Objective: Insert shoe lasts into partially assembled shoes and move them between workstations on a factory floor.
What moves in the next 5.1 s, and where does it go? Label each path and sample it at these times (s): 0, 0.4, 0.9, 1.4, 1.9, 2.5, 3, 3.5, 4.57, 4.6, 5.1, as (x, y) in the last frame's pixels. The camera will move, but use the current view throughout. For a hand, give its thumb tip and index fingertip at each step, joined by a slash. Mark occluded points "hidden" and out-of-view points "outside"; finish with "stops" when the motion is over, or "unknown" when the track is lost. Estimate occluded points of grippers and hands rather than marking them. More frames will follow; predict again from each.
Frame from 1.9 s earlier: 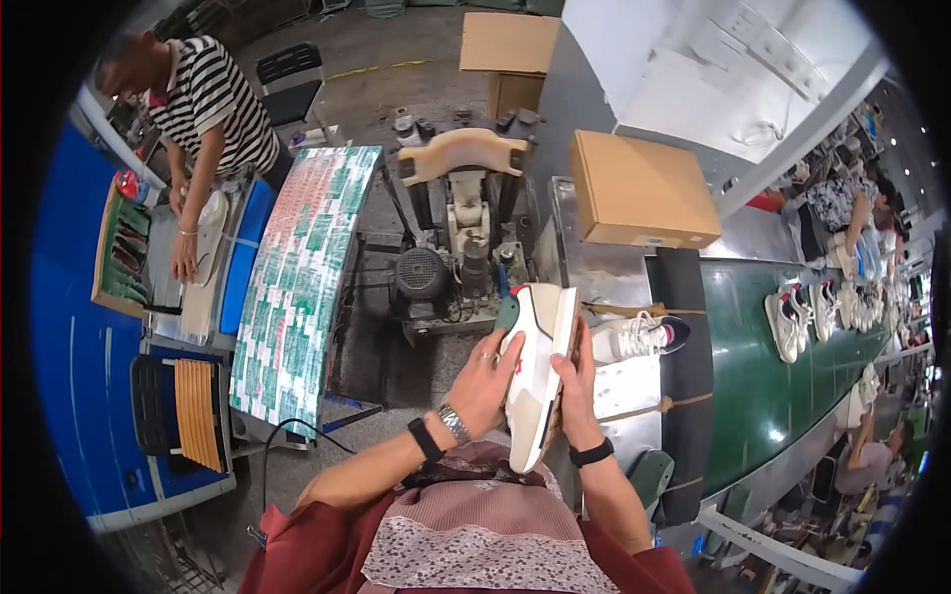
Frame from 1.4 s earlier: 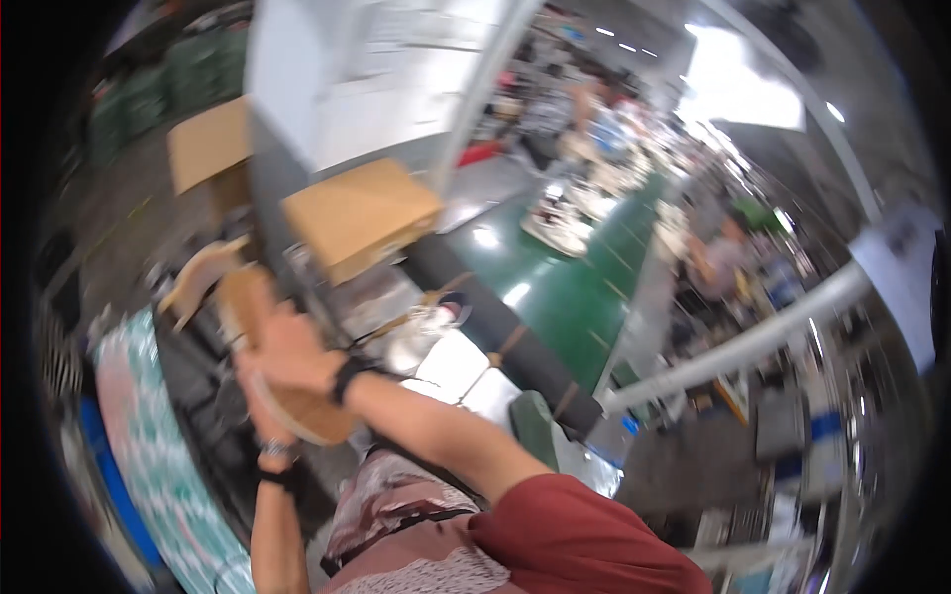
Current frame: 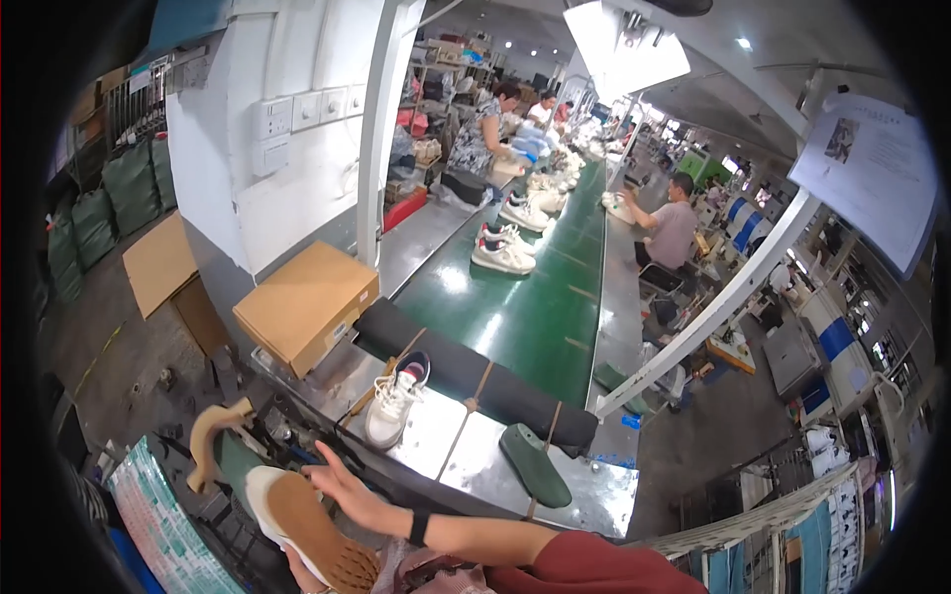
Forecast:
white sneaker: (395, 401) (395, 401) (395, 401) (376, 423) (462, 333) (469, 302) stops
white sneaker: (309, 532) (365, 572) (422, 468) (413, 430) (469, 308) (478, 278) stops
green shoe last: (535, 465) (535, 465) (535, 465) (535, 465) (552, 469) (566, 500) outside outside hidden hidden hidden
green shoe last: (235, 460) (251, 494) (526, 395) (544, 451) (536, 465) (539, 483) (602, 589) (616, 582) hidden hidden hidden
white sneaker: hidden hidden hidden hidden hidden hidden hidden hidden outside outside (325, 564)
left hand: (278, 532)/(295, 508) (327, 535)/(324, 529) (418, 466)/(395, 433) (418, 422)/(407, 407) (465, 321)/(450, 304) (526, 494)/(525, 490) outside/(595, 578) outside/(619, 589) outside outside (307, 589)/(295, 559)
right hand: (305, 481)/(304, 455) (261, 499)/(250, 478) (524, 434)/(550, 392) (504, 465)/(524, 438) (511, 509)/(519, 476) (525, 515)/(540, 523) outside (638, 590)/(651, 593) (491, 580)/(493, 565) (488, 579)/(492, 565) (357, 524)/(347, 537)

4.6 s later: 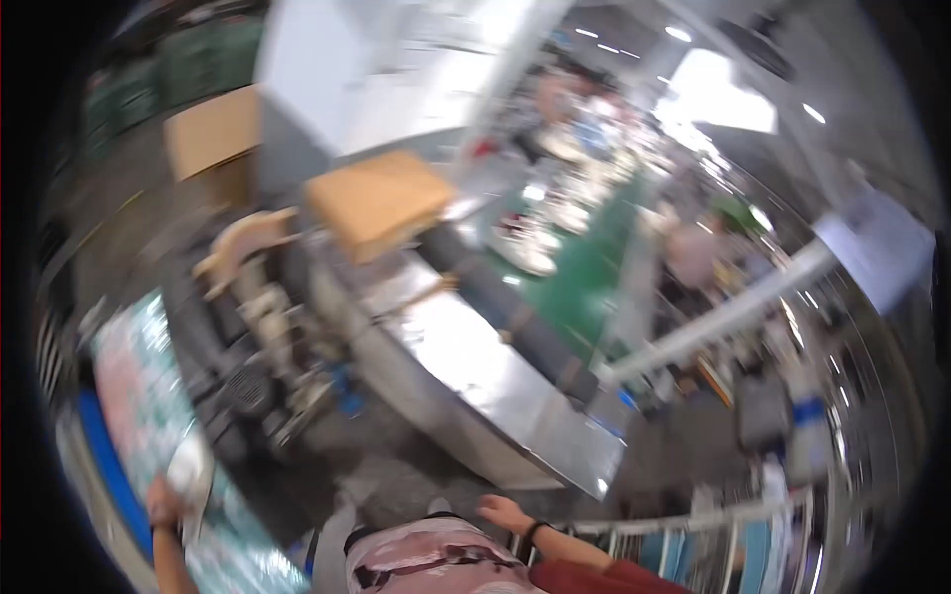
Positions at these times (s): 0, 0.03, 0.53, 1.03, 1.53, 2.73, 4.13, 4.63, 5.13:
white sneaker: (190, 475) (194, 465) (374, 437) (382, 314) (352, 313) (373, 375) (475, 320) stops
green shoe last: hidden hidden hidden (325, 276) hidden hidden (546, 389) hidden hidden
left hand: (196, 481)/(176, 457) (196, 483)/(173, 455) (333, 465)/(337, 428) (370, 359)/(353, 307) (353, 351)/(306, 321) (342, 398)/(360, 380) (420, 413)/(409, 392) (260, 485)/(241, 477) (253, 462)/(229, 433)
right hand: (479, 511)/(483, 499) (478, 510)/(482, 498) (402, 410)/(376, 424) (388, 319)/(388, 261) (329, 325)/(321, 261) (392, 360)/(402, 312) (539, 398)/(555, 389) (533, 390)/(545, 390) (470, 427)/(480, 426)

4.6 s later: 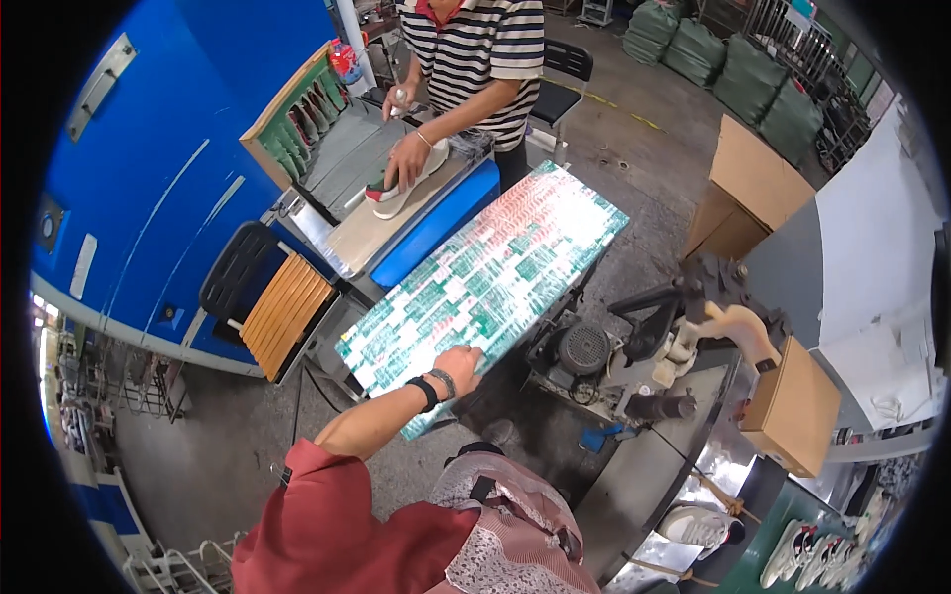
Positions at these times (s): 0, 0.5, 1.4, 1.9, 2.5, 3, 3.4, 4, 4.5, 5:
white sneaker: (700, 527) (700, 527) (700, 527) (700, 527) (700, 527) (700, 527) (700, 527) (700, 527) (700, 527) (661, 495)
white sneaker: (410, 178) (410, 178) (610, 531) (702, 462) (686, 454) (672, 424) (663, 458) (557, 490) (691, 570) (677, 534)
green shoe last: (380, 184) (380, 184) (583, 451) (695, 389) (628, 453) (633, 432) (637, 418) (642, 400) outside (644, 591)
left hand: (485, 379)/(484, 357) (508, 373)/(525, 342) (597, 519)/(635, 512) (670, 469)/(706, 433) (621, 461)/(628, 421) (657, 429)/(675, 444) (645, 481)/(655, 486) (596, 501)/(597, 477) (691, 564)/(715, 543) (686, 532)/(694, 515)
right hand: (636, 589)/outside (596, 553)/(597, 559) (654, 535)/(621, 516) (712, 462)/(758, 429) (678, 440)/(741, 404) (655, 432)/(719, 402) (651, 477)/(726, 465) (680, 479)/(701, 439) outside (636, 578)/(657, 587)

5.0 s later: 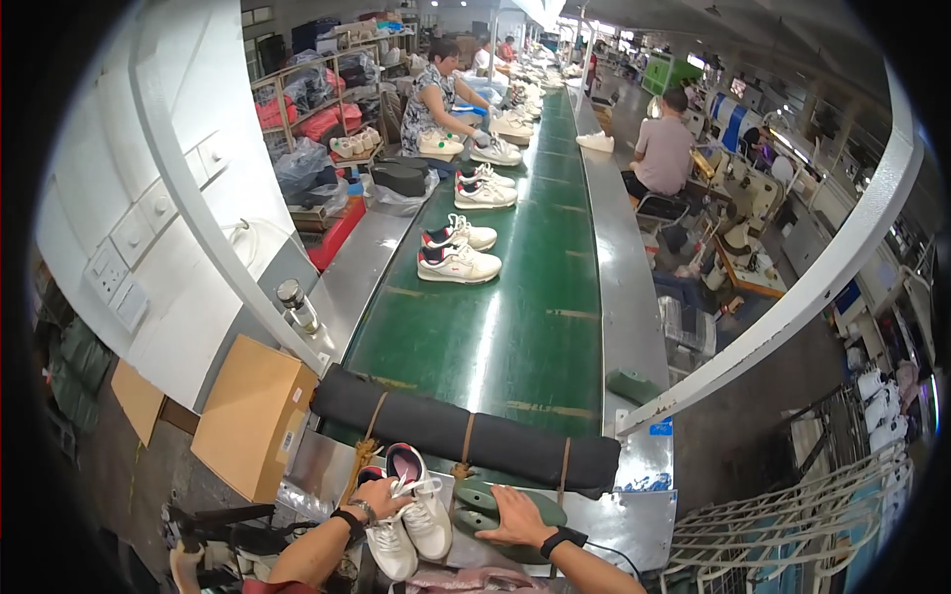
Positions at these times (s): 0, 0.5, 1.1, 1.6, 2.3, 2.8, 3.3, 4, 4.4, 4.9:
white sneaker: (385, 532) (443, 365) (462, 311) stops
green shoe last: (490, 532) (536, 540) (558, 572) outside outside hidden hidden hidden hidden hidden
white sneaker: (421, 502) (435, 321) (458, 280) stops
green shoe last: (505, 500) (503, 524) (521, 545) outside outside hidden hidden hidden hidden hidden
left hand: (412, 498)/(397, 486) (431, 350)/(416, 332) (500, 565)/(509, 540) outside outside outside outside outside outside unknown
right hand: (484, 527)/(497, 487) (503, 566)/(503, 532) (520, 577)/(528, 575) outside outside outside outside/(510, 593) (510, 589)/(498, 584) (467, 559)/(466, 557) (476, 572)/(483, 559)

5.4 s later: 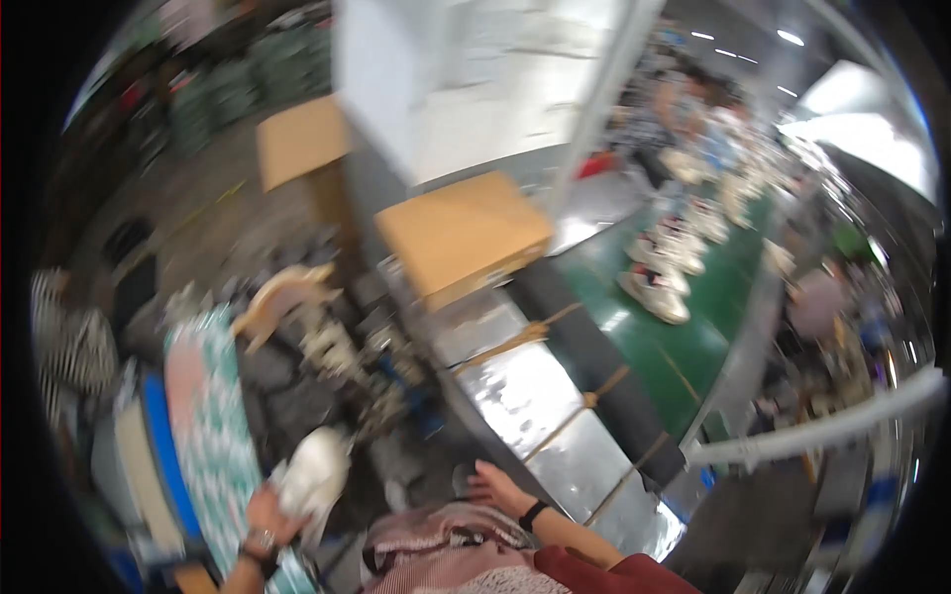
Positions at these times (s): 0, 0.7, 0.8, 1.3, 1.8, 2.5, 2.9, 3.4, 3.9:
white sneaker: (314, 478) (375, 398) (373, 398) (364, 394) (365, 395) (366, 519) (434, 465) (533, 386) (542, 391)
green shoe last: hidden (327, 360) hidden hidden hidden (356, 402) (493, 417) hidden hidden
left hand: (309, 521)/(279, 496) (383, 424)/(344, 378) (384, 422)/(340, 379) (385, 458)/(370, 435) (351, 404)/(375, 381) (359, 552)/(336, 522) (432, 486)/(409, 455) (512, 425)/(514, 395) (321, 526)/(315, 524)
right hand: (479, 465)/(477, 468) (374, 371)/(392, 304) (361, 374)/(380, 301) (349, 405)/(364, 326) (355, 411)/(372, 340) (369, 378)/(326, 397) (507, 416)/(477, 423) (591, 447)/(610, 428) (573, 451)/(587, 438)

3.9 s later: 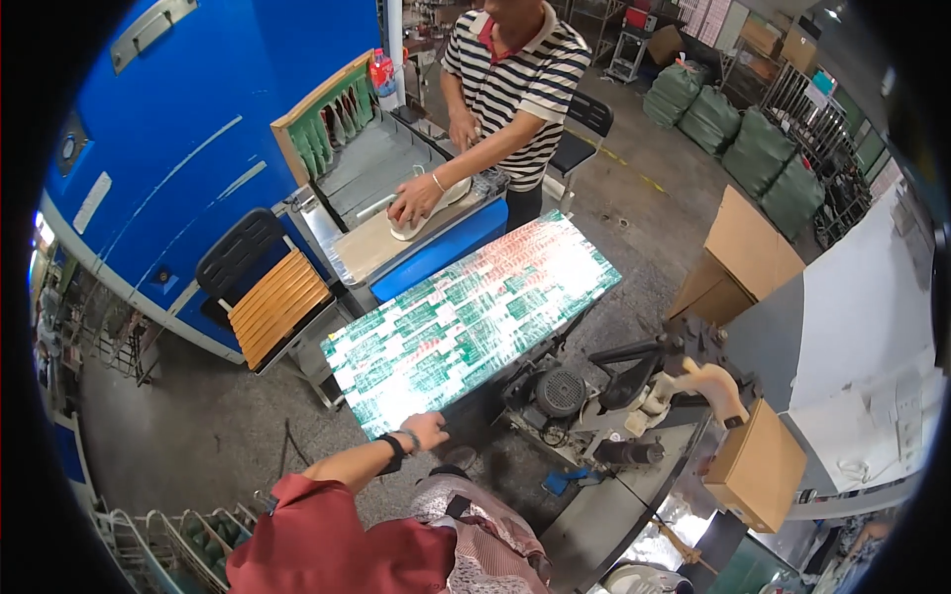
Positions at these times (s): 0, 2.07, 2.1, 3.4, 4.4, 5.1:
white sneaker: (431, 205) (431, 205) (431, 205) (603, 568) (614, 463) (622, 452)
green shoe last: (407, 287) (407, 287) (407, 287) (624, 504) hidden hidden
left hand: (449, 437)/(444, 426) (474, 444)/(483, 430) (475, 445)/(485, 431) (585, 548)/(631, 551) (571, 488)/(584, 464) unknown
right hand: outside (535, 570)/(542, 565) (533, 572)/(540, 568) (640, 550)/(610, 530) (626, 473)/(702, 451) (627, 484)/(704, 475)

